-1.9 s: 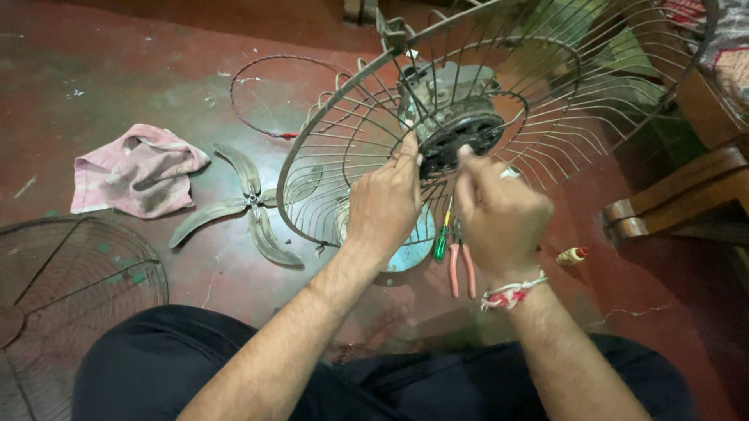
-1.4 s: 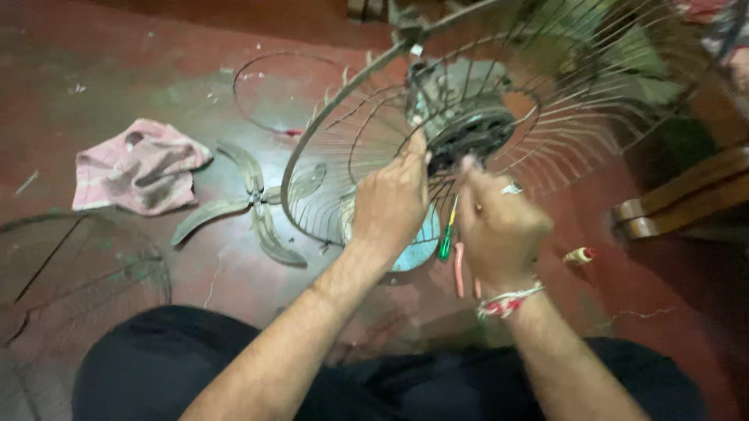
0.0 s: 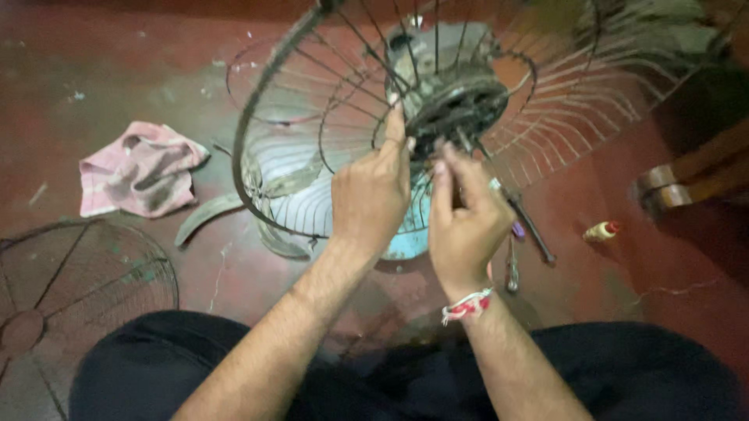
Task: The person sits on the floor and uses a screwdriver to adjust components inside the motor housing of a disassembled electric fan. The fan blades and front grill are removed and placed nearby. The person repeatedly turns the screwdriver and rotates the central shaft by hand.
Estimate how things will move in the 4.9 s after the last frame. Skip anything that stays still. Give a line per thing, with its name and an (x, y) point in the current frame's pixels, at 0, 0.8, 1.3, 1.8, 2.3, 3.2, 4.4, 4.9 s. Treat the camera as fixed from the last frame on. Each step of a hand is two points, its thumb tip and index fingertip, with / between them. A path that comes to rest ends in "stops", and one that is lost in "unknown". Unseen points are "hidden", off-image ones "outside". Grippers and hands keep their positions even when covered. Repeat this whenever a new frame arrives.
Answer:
right hand: (443, 167)/(445, 151) (449, 163)/(447, 142) (447, 161)/(449, 149) (447, 163)/(447, 151) (442, 163)/(443, 148) (455, 165)/(462, 158) (447, 175)/(448, 174) (452, 169)/(449, 160)

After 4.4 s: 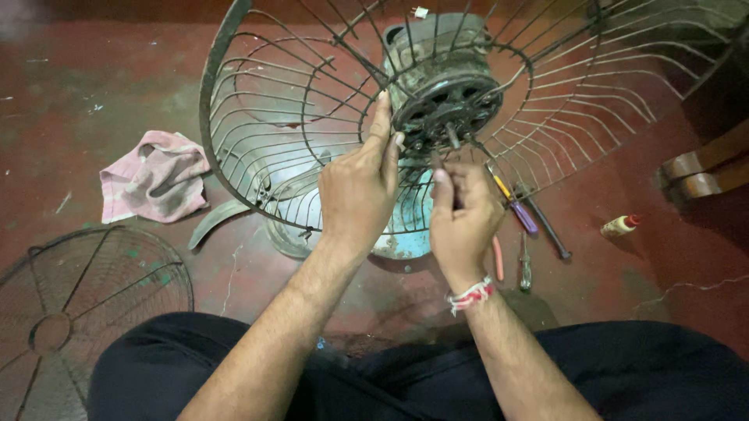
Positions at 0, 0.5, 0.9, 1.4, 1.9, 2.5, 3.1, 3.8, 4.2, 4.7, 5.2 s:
thin flat metal blade tool: (438, 166) (441, 154) (442, 152) (451, 178) (443, 161) (445, 159) (439, 149) (433, 147) (430, 154) stops
right hand: (444, 169)/(445, 168) (446, 163)/(443, 153) (444, 162)/(445, 152) (438, 167)/(445, 166) (435, 159)/(446, 152) (439, 149)/(444, 157) (443, 152)/(445, 153) (435, 153)/(437, 159) (431, 151)/(422, 164) (434, 158)/(427, 164) (440, 151)/(431, 157)

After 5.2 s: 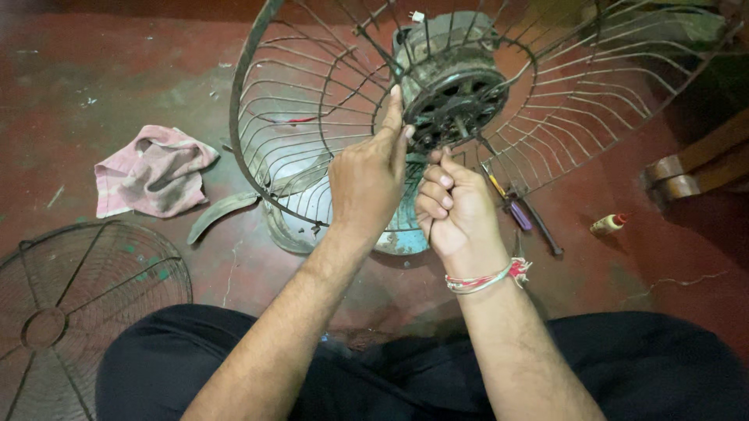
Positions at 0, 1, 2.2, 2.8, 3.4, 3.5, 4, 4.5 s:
thin flat metal blade tool: (442, 152) (433, 148) (426, 187) (430, 142) (431, 151) (428, 150) (429, 153) (434, 157)
right hand: (447, 150)/(439, 156) (431, 155)/(422, 169) (436, 148)/(427, 154) (431, 151)/(439, 164) (431, 154)/(422, 169) (429, 152)/(423, 167) (431, 152)/(424, 160) (435, 152)/(436, 156)

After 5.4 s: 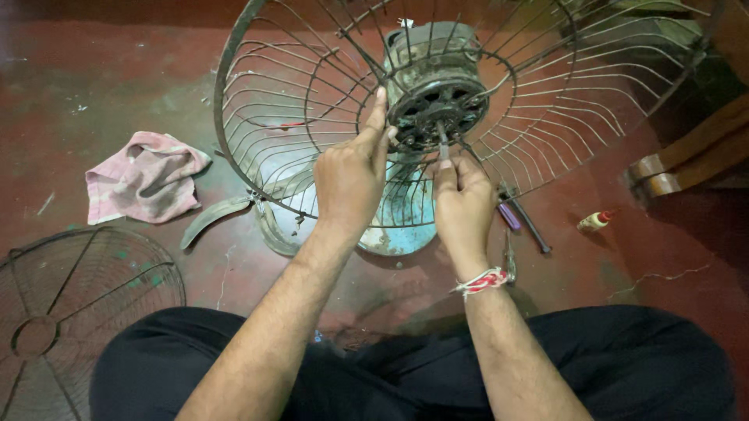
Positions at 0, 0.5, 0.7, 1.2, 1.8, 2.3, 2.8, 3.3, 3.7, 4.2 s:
thin flat metal blade tool: (445, 154) (453, 146) (451, 148) (452, 151) (450, 149) (441, 150) (439, 151) (463, 145) (452, 148) (434, 142)
right hand: (443, 159)/(431, 169) (457, 160)/(460, 166) (455, 161)/(458, 172) (453, 158)/(456, 168) (453, 164)/(454, 170) (441, 150)/(431, 161) (440, 155)/(429, 162) (473, 151)/(480, 155) (449, 158)/(449, 160) (440, 156)/(441, 152)

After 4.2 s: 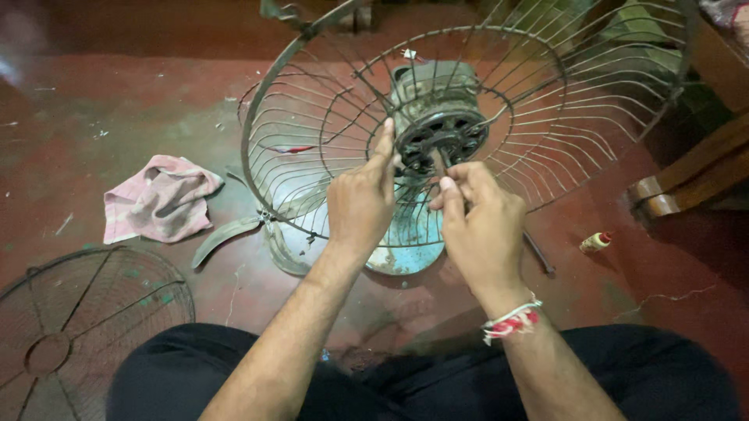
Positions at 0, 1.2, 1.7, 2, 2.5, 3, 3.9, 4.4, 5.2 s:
thin flat metal blade tool: (440, 165) (426, 151) (418, 151) (437, 151) (448, 146) (429, 140) (428, 131) (420, 136) (443, 149)
left hand: (397, 159)/(391, 118) (399, 160)/(395, 123) (393, 160)/(393, 122) (396, 162)/(395, 125) (391, 156)/(390, 122) (386, 160)/(391, 121) (384, 160)/(388, 122) (377, 159)/(387, 118) (383, 157)/(383, 116)
right hand: (446, 178)/(447, 174) (425, 145)/(425, 162) (419, 160)/(406, 171) (441, 167)/(432, 178) (457, 150)/(459, 139) (458, 156)/(446, 145) (452, 138)/(445, 130) (457, 149)/(437, 143) (456, 165)/(460, 154)

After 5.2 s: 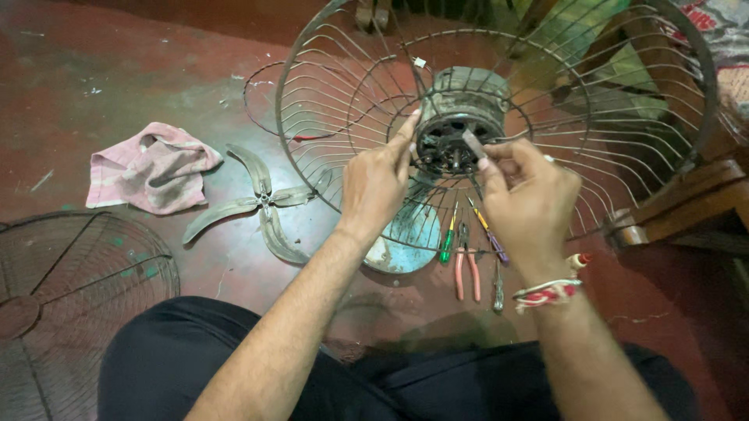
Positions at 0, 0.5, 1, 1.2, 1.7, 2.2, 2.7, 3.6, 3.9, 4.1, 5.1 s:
thin flat metal blade tool: (475, 146) (467, 139) (464, 139) (464, 140) (465, 143) (469, 140) (471, 134) (474, 138) (514, 159) (510, 162) (498, 124)
right hand: (485, 162)/(490, 153) (468, 155)/(473, 154) (464, 150)/(468, 147) (462, 151)/(460, 147) (464, 157)/(463, 149) (474, 157)/(476, 150) (473, 156)/(474, 139) (480, 162)/(475, 142) (515, 181)/(518, 153) (513, 178)/(513, 166) (490, 141)/(491, 131)

